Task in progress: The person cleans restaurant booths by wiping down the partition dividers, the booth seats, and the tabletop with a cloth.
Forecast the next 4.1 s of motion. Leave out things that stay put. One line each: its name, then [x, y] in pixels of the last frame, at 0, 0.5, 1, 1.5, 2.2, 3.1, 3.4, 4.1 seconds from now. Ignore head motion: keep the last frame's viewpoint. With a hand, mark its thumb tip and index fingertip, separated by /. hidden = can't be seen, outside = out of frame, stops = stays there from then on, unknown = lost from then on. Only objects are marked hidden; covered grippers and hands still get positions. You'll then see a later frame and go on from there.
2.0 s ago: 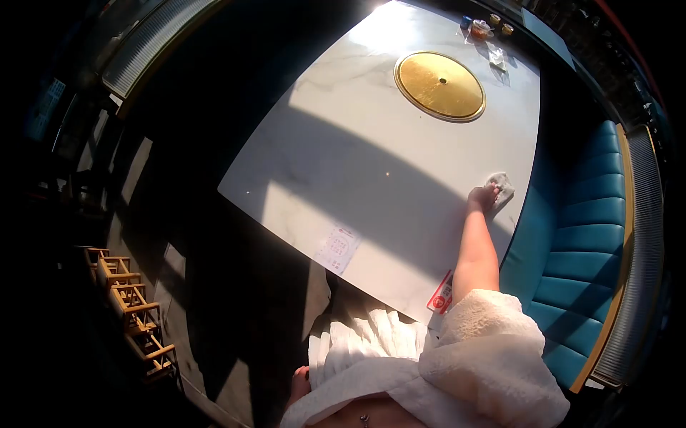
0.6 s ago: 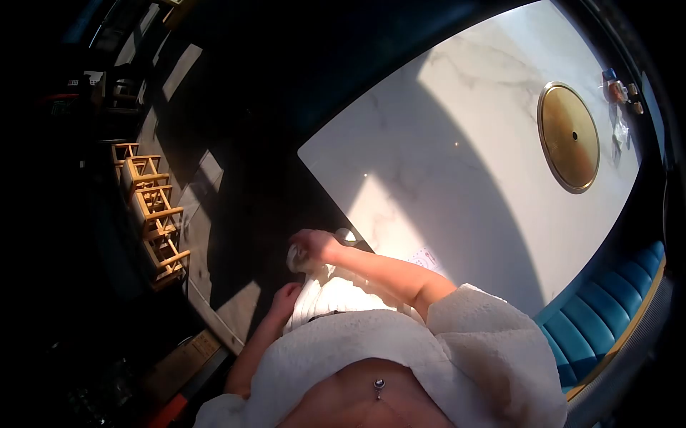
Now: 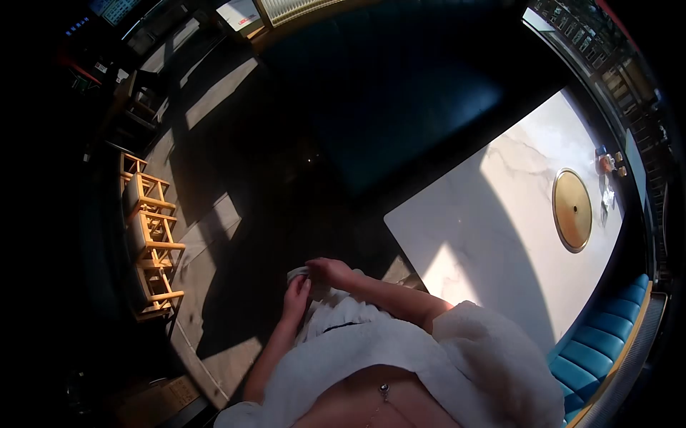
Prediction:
white cleaning cloth: [301, 275] [260, 211] [242, 99] [266, 50] [260, 36] [259, 33] [267, 37] [264, 39]
left hand: [311, 284]/[310, 278] [243, 195]/[246, 197] [239, 103]/[241, 103] [256, 48]/[256, 46] [255, 37]/[259, 28] [251, 29]/[249, 27] [243, 41]/[243, 34] [235, 46]/[237, 41]
right hand: [321, 270]/[311, 261] [262, 216]/[254, 207] [246, 100]/[250, 79] [281, 44]/[283, 41] [268, 28]/[272, 24] [276, 26]/[282, 24] [254, 48]/[256, 37] [255, 49]/[258, 35]

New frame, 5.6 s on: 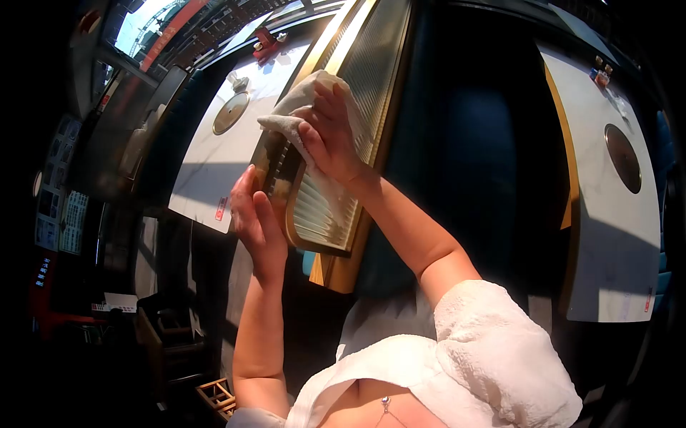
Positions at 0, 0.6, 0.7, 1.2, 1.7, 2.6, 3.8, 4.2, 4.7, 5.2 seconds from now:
white cleaning cloth: [305, 112] [288, 189] [299, 228] [272, 239] [335, 47] [396, 95] [318, 184] [308, 89] [319, 66] [356, 17]
left hand: [260, 193]/[253, 170] [197, 245]/[192, 207] [185, 254]/[182, 219] [205, 249]/[200, 218] [304, 161]/[266, 143] [295, 154]/[272, 142] [259, 171]/[246, 137] [313, 167]/[258, 137] [317, 135]/[259, 120] [286, 130]/[246, 134]
right hand: [304, 126]/[295, 112] [255, 243]/[250, 222] [280, 252]/[277, 236] [281, 247]/[267, 242] [339, 26]/[334, 26] [395, 95]/[388, 85] [288, 206]/[277, 181] [293, 113]/[287, 103] [296, 64]/[297, 63] [337, 7]/[334, 10]

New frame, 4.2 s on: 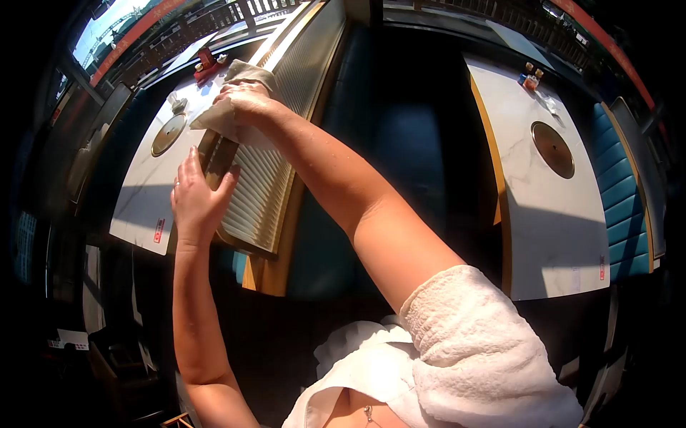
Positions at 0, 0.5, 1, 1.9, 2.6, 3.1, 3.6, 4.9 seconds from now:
white cleaning cloth: [236, 102] [249, 82] [288, 38] [303, 20] outside [347, 22] [350, 22] [345, 43]
left hand: [235, 167]/[191, 143] [240, 140]/[193, 128] [214, 134]/[181, 140] [191, 155]/[180, 170] [314, 21]/[290, 11] stops
right hand: [221, 124]/[217, 115] [228, 80]/[230, 80] [272, 28]/[269, 31] [290, 13]/[287, 12] outside [336, 9]/[332, 11] [339, 14]/[336, 18] [337, 49]/[342, 39]

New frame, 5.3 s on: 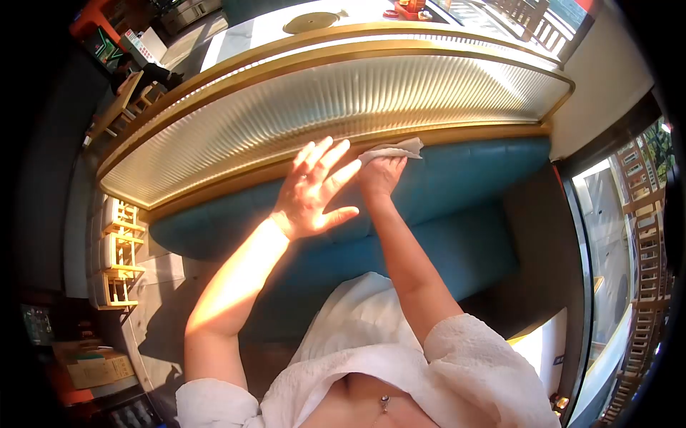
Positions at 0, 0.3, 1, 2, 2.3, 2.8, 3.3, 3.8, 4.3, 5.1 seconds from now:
white cleaning cloth: [391, 152] [312, 178] [154, 221] [466, 84] [541, 94] [532, 119] [553, 102] [415, 99] [312, 119] [144, 185]
left hand: [353, 205]/[351, 163] [250, 340]/[245, 333] [253, 360]/[252, 357] [260, 42]/[251, 24] [248, 44]/[247, 35] [238, 51]/[242, 42] [237, 51]/[239, 43] [246, 49]/[240, 41] [246, 43]/[238, 33] [254, 357]/[251, 354]
right hand: [372, 158]/[388, 149] [281, 178]/[292, 174] [163, 215]/[160, 213] [477, 81]/[499, 74] [550, 80]/[566, 85] [533, 117]/[542, 123] [546, 106]/[556, 104] [418, 113]/[417, 105] [316, 128]/[310, 122] [147, 201]/[141, 199]

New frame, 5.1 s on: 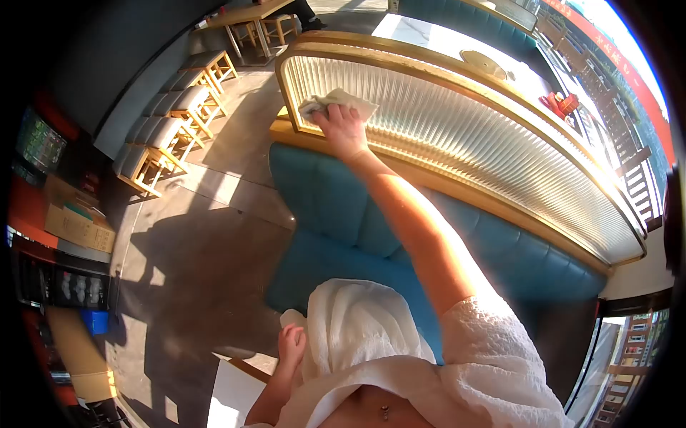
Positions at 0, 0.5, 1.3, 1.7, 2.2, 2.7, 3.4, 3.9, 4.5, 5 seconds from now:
white cleaning cloth: [338, 106] [469, 195] [311, 162] [260, 137] [425, 195] [481, 218] [571, 262] [557, 254] [592, 273] [595, 293]
left hand: [303, 336]/[301, 331] [295, 333]/[293, 330] [293, 336]/[292, 332] [292, 344]/[290, 341] [366, 245]/[369, 240] [480, 252]/[482, 250] [523, 254]/[521, 233] [521, 253]/[518, 231] [563, 275]/[572, 262] [567, 285]/[580, 267]
right hand: [328, 124]/[321, 116] [453, 205]/[455, 199] [281, 150]/[286, 147] [258, 156]/[256, 148] [444, 205]/[445, 200] [493, 226]/[495, 222] [577, 264]/[577, 260] [560, 257]/[562, 253] [597, 276]/[597, 272] [596, 295]/[597, 294]

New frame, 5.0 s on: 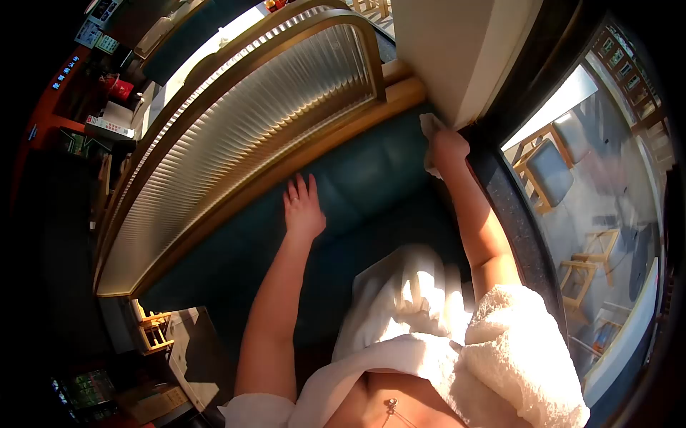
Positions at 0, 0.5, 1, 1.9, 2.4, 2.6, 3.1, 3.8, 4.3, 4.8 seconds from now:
white cleaning cloth: [431, 140] [442, 145] [396, 114] [432, 187] [415, 185] [422, 180] [388, 218] [434, 164] [402, 199] [439, 160]
left hand: [317, 210]/[309, 175] [314, 210]/[308, 176] [316, 217]/[306, 184] [303, 201]/[279, 201] [304, 201]/[280, 213] stops
right hand: [438, 139]/[440, 136] [434, 136]/[438, 132] [388, 132]/[387, 126] [430, 186]/[438, 174] [420, 180]/[431, 172] [427, 183]/[433, 171] [403, 206]/[402, 202] [417, 170]/[427, 163] [399, 193]/[400, 191] [419, 161]/[430, 155]

